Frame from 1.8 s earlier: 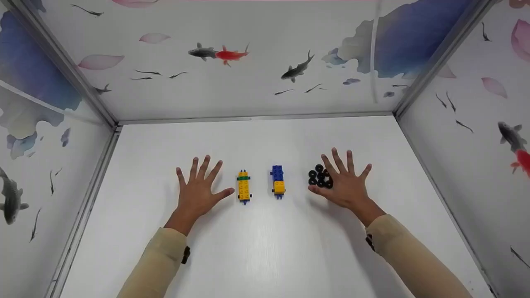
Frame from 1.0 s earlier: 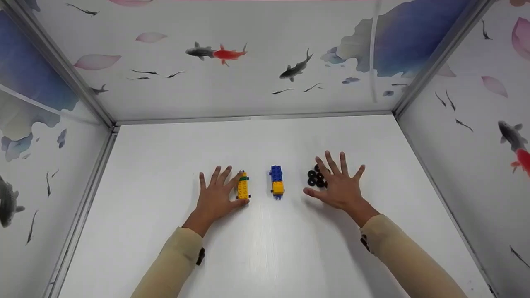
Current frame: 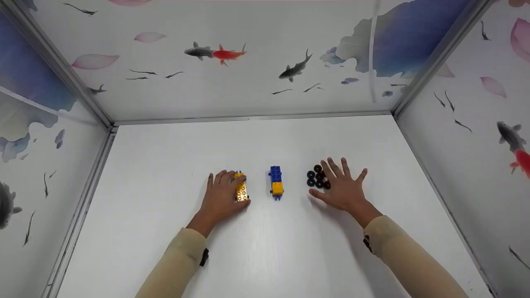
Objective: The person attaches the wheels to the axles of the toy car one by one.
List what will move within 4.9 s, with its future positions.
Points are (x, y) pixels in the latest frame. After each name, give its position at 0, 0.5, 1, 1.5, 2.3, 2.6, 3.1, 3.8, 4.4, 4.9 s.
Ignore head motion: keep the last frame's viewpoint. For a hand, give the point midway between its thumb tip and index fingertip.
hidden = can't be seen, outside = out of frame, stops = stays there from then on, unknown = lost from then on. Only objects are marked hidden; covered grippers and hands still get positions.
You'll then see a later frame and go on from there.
yellow toy car with green stripe: (241, 188) (239, 184) (239, 181) (236, 179) (237, 180) (239, 180) (243, 181) (247, 182) (250, 183) (252, 184)
black toy wheel: (331, 179) (331, 179) (331, 179) (331, 180) (334, 181) (333, 178) (313, 173) (283, 167) (265, 170) (261, 170)
left hand: (252, 188) (252, 189) (253, 189) (251, 180) (241, 172) (242, 173) (247, 173) (249, 173) stops
right hand: (319, 177) (331, 178) (336, 179) (336, 182) (339, 184) (336, 179) (318, 173) (285, 170) (268, 173) (264, 173)

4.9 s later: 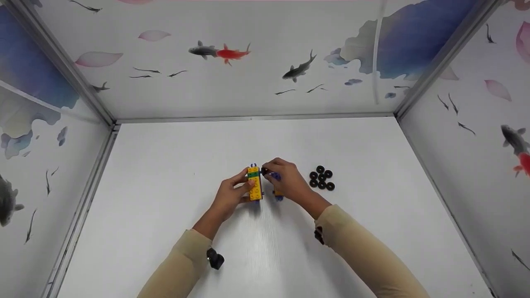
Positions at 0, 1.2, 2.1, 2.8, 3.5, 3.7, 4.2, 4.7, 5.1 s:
left hand: (255, 175) (258, 175) (263, 175) (268, 186) (266, 187) (265, 187) (262, 185) stops
right hand: (267, 173) (267, 174) (269, 174) (270, 172) (277, 171) (283, 172) (309, 175) (329, 182) (332, 189)

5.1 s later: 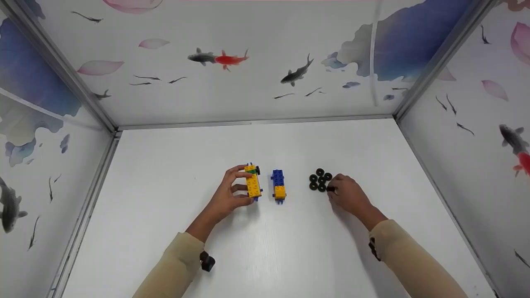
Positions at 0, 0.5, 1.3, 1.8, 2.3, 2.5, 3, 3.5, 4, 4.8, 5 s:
yellow toy car with green stripe: (253, 182) (253, 181) (256, 181) (257, 181) (260, 181) (260, 182) (261, 182) (261, 181) stops
black toy wheel: (331, 189) (329, 187) (304, 183) (286, 186) (273, 188) stops
right hand: (332, 192) (330, 188) (305, 186) (287, 188) (275, 192) (275, 192) (274, 192) (273, 193) (273, 189) stops

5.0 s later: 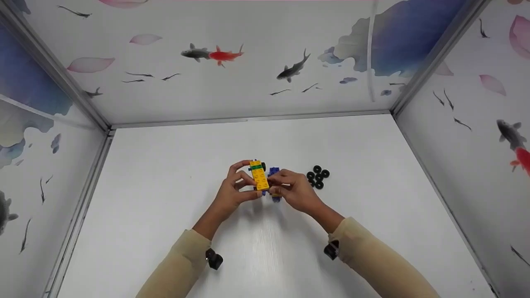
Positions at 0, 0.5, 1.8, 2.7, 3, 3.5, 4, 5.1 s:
black toy wheel: (264, 166) (267, 167) hidden hidden (267, 186) (253, 191) (250, 192) hidden
black toy wheel: (270, 185) (272, 185) (270, 195) (251, 189) (249, 182) (244, 171) stops
left hand: (263, 189) (265, 187) (264, 179) (253, 176) (252, 173) (252, 165) (261, 169) (260, 176)
right hand: (271, 185) (273, 187) (265, 165) (269, 169) (270, 176) (264, 190) (264, 193) (282, 180)

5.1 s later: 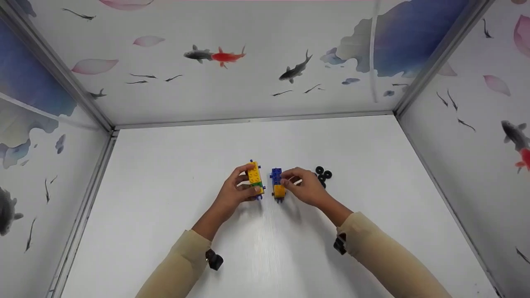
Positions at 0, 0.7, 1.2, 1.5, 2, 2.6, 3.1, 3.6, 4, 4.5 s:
black toy wheel: (328, 175) (328, 175) (328, 175) (329, 177) (329, 175) (311, 171) (290, 171) (274, 172) (268, 173) (268, 173)
right hand: (284, 180) (321, 172) (332, 177) (332, 179) (331, 174) (312, 172) (292, 174) (277, 175) (272, 175) (271, 174)

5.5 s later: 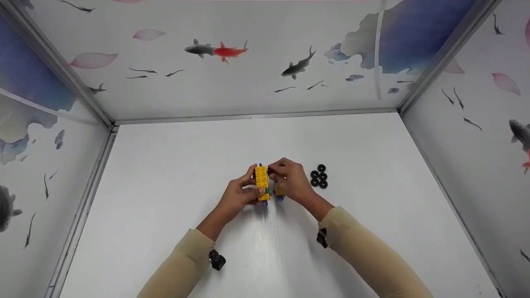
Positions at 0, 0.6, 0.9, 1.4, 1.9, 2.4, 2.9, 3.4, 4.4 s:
black toy wheel: (323, 184) (323, 184) (323, 184) (323, 184) (323, 184) (323, 184) (325, 185) (326, 185) (306, 181)
right hand: (272, 171) (273, 172) (275, 173) (290, 175) (308, 180) (319, 185) (325, 187) (325, 186) (306, 183)

